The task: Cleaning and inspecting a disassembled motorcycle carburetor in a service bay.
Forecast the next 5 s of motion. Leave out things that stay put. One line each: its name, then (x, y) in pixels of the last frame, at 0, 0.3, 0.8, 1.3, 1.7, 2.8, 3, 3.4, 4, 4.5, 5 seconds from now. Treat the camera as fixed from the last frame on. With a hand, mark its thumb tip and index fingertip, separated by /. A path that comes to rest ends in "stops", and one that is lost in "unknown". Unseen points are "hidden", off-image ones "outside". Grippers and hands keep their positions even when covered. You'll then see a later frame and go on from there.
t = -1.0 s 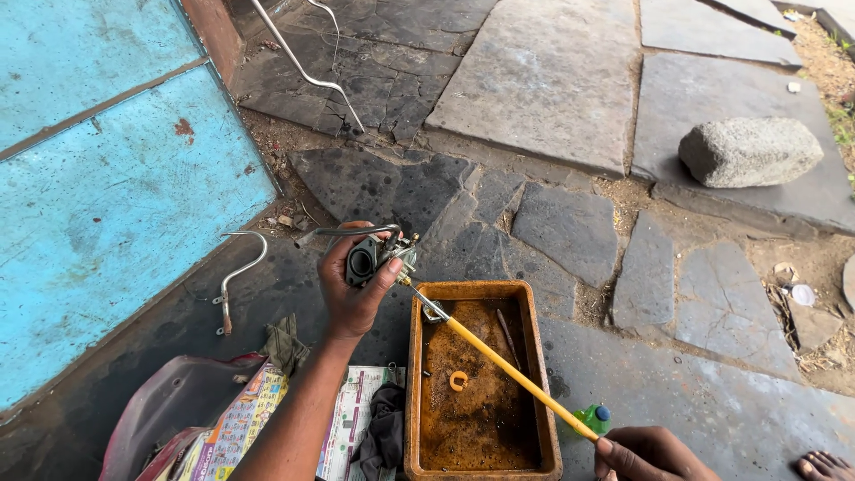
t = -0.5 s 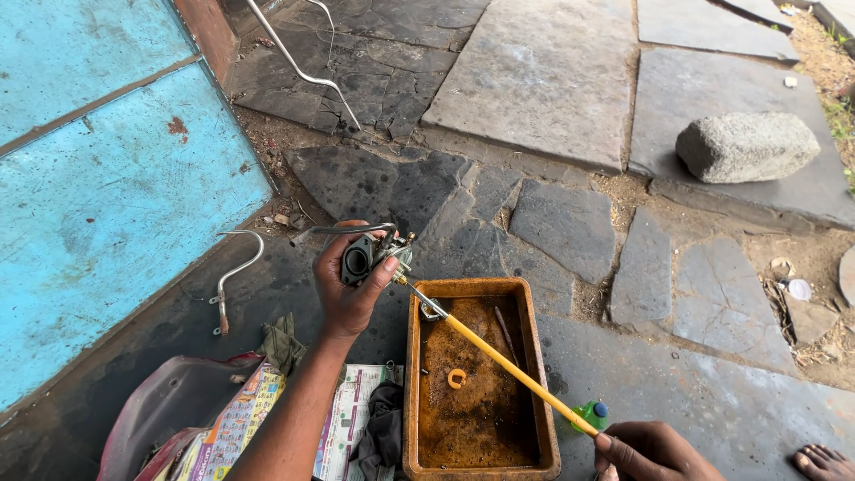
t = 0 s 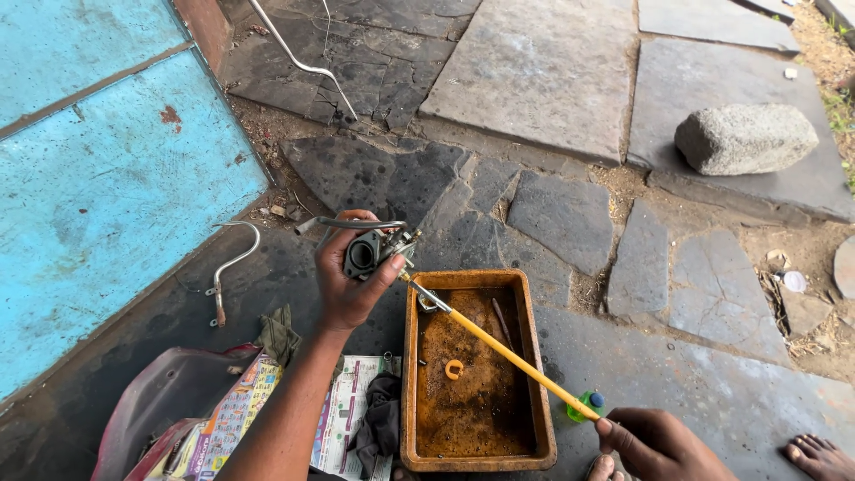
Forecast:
metal carburetor with hose: (375, 251) (380, 249) (378, 249) (381, 252) (379, 249) (481, 307) (504, 329) (502, 337) (500, 336) (503, 333) (494, 338)
long yellow screwdriver: (505, 351) (503, 349) (510, 341) (517, 340) (528, 335) (565, 262) (437, 255) (442, 248) (434, 260) (457, 233) (461, 235)
left hand: (396, 259)/(388, 232) (407, 257)/(394, 230) (404, 252)/(391, 221) (409, 256)/(394, 227) (406, 251)/(389, 229) (464, 268)/(481, 277) (488, 284)/(500, 291) (487, 296)/(504, 305) (488, 295)/(502, 300) (490, 295)/(504, 301) (487, 301)/(485, 305)
right hand: (605, 424)/(616, 421) (589, 427)/(592, 436) (591, 420)/(605, 417) (596, 410)/(619, 418) (608, 388)/(633, 385) (589, 361)/(592, 349) (521, 341)/(533, 317) (511, 330)/(532, 324) (509, 330)/(515, 305) (505, 336)/(519, 311) (505, 335)/(521, 320)

